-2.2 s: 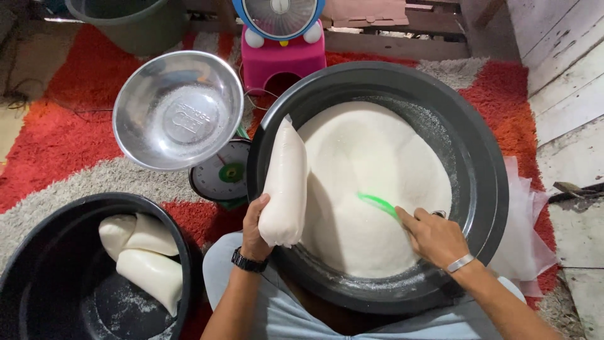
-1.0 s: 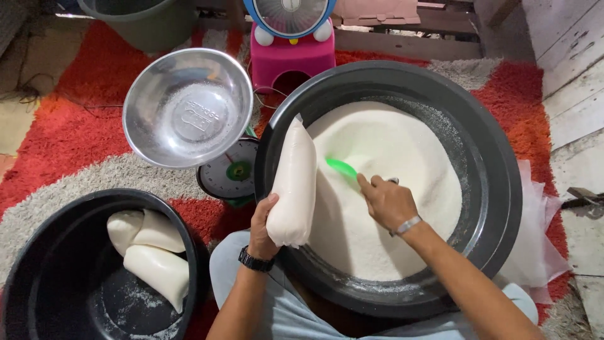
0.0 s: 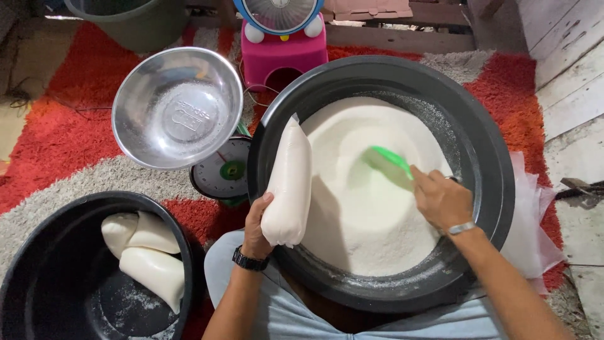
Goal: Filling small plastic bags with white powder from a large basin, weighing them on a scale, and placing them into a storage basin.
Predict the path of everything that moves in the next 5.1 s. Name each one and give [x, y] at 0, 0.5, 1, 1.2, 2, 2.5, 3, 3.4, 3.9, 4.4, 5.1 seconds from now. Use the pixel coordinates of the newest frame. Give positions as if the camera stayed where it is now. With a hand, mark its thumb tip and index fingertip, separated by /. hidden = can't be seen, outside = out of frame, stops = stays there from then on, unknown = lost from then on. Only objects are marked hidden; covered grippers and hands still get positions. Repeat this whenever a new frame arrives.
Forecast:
green plastic scoop: [394, 161] [413, 163] [421, 166] stops
plastic bag of white powder: [288, 185] [308, 195] [369, 175] [370, 174] [372, 177] [372, 178] [369, 181] [368, 179] [359, 180] [360, 179] [364, 183]
left hand: [268, 191]/[285, 190] [291, 186]/[308, 194] [346, 159]/[350, 181] [353, 167]/[349, 151] [360, 154]/[366, 146] [361, 164]/[367, 163] [356, 159]/[360, 164] [356, 160]/[365, 157] [348, 165]/[358, 157] [358, 154]/[360, 150] [358, 162]/[360, 162]
right hand: [421, 184]/[414, 176] [420, 189]/[428, 162] [361, 199]/[371, 147] [360, 195]/[373, 147] [354, 189]/[372, 150] [357, 188]/[371, 149] [360, 187]/[371, 150] [359, 186]/[370, 151] [356, 187]/[364, 151] [375, 170]/[368, 152] [372, 160]/[377, 156]

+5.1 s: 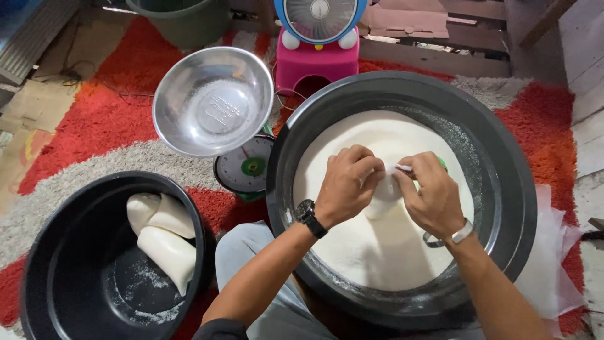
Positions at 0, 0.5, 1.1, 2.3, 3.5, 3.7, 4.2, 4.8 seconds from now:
plastic bag of white powder: [383, 193] [391, 196] [390, 195] [402, 197] [447, 185] [472, 177] [431, 169] [470, 147]
left hand: [379, 172]/[382, 172] [384, 178]/[391, 178] [390, 185]/[392, 182] [402, 176]/[401, 174] [482, 141]/[480, 138] [502, 137]/[510, 126] [406, 109]/[413, 96] [372, 144]/[377, 142]
right hand: [394, 171]/[399, 168] [405, 180]/[405, 177] [405, 177]/[402, 175] [415, 180]/[412, 173] [509, 176]/[539, 157] [491, 219]/[487, 199] [492, 190]/[463, 178] [508, 127]/[535, 123]

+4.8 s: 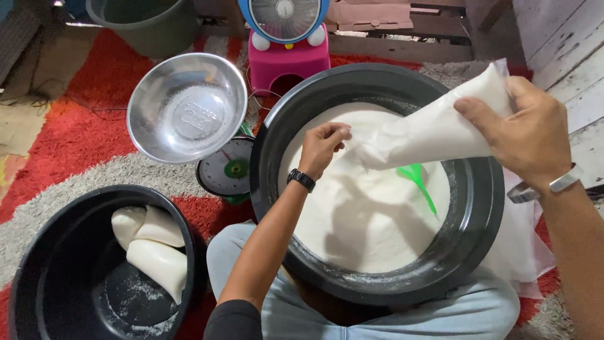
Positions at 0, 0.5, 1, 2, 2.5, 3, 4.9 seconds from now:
plastic bag of white powder: [432, 127] [425, 121] [408, 122] [380, 121] [410, 162] [404, 152] hidden
plastic bag of white powder: [159, 265] [159, 265] [159, 265] [159, 265] [159, 265] [159, 265] [168, 255]
left hand: [344, 131]/[349, 129] [343, 138]/[346, 137] [338, 149]/[339, 150] [368, 78]/[369, 73] [389, 98]/[394, 84] [373, 167]/[381, 151] [165, 242]/[122, 251]
right hand: [462, 104]/[486, 98] [473, 75]/[489, 74] [439, 68]/[447, 64] [424, 101]/[416, 91] [414, 116]/[407, 98] [436, 101]/[430, 86] unknown

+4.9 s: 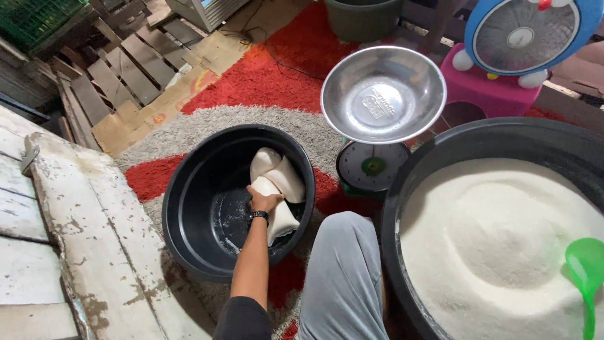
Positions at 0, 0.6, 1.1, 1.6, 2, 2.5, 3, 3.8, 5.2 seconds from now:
green plastic scoop: [587, 276] [587, 276] [587, 276] [593, 270] [581, 258] [520, 257] [575, 236] [583, 300] [570, 271]
plastic bag of white powder: [274, 208] [239, 188] [384, 191] [483, 249] [467, 257] [472, 262] [476, 264] [517, 255] [578, 244]
left hand: [282, 198]/[248, 185] [253, 184]/[207, 165] [397, 228]/[355, 147] [501, 291]/[468, 210] [479, 290]/[461, 225] [472, 282]/[468, 232] [479, 286]/[468, 234] [517, 284]/[509, 222] [572, 226]/[597, 215]

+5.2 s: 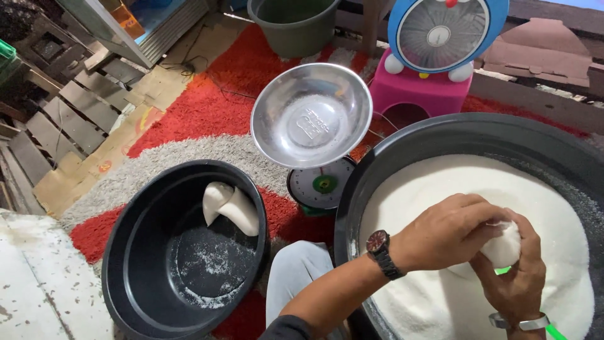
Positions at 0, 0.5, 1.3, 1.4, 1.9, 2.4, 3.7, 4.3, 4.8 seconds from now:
plastic bag of white powder: [498, 246] [498, 242] [498, 250] [501, 251] [500, 260] [499, 265] [498, 258] stops
left hand: [486, 231]/[504, 217] [479, 235]/[482, 231] [487, 239]/[487, 229] [488, 237]/[490, 227] [496, 244]/[503, 236] [492, 250]/[499, 240] [496, 248]/[498, 243] [499, 250]/[501, 242] [503, 260]/[502, 241]
right hand: [470, 252]/[509, 214] [470, 253]/[508, 215] [517, 242]/[516, 233] [507, 245]/[519, 234] [520, 248]/[520, 239] [517, 250]/[516, 242] [518, 255]/[520, 244] [521, 255]/[524, 238] [532, 253]/[527, 243]

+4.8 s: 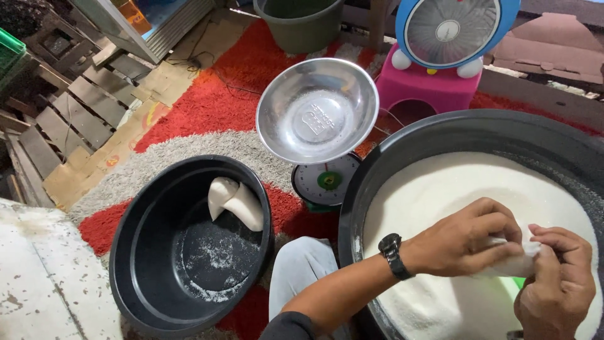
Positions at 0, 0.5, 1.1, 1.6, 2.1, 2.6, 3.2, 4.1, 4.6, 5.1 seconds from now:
plastic bag of white powder: [512, 258] [507, 247] [517, 250] [518, 253] [514, 254] [509, 260] [556, 278] outside outside [591, 227]
left hand: [513, 260]/[512, 241] [508, 240]/[511, 233] [508, 237]/[524, 232] [513, 240]/[534, 231] [515, 241]/[539, 231] [510, 232]/[545, 230] [593, 250]/[600, 247] outside [480, 198]/[482, 194] [469, 204]/[468, 204]
right hand: [543, 253]/[538, 243] [531, 256]/[540, 246] [535, 257]/[541, 248] [531, 259]/[562, 240] [539, 257]/[552, 231] [535, 260]/[540, 242] outside outside/[564, 239] outside outside

